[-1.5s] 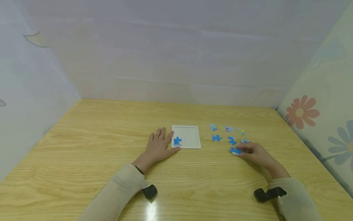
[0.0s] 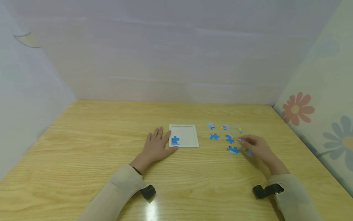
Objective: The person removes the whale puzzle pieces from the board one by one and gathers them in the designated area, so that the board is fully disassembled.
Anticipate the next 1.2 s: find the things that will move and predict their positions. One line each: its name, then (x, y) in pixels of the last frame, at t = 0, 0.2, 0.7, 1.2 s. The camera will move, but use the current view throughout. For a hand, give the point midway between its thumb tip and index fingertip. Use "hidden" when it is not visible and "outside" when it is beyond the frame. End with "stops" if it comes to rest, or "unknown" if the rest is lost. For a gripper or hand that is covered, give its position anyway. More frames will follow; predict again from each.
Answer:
right hand: (235, 140) (237, 135) (213, 127) (186, 128)

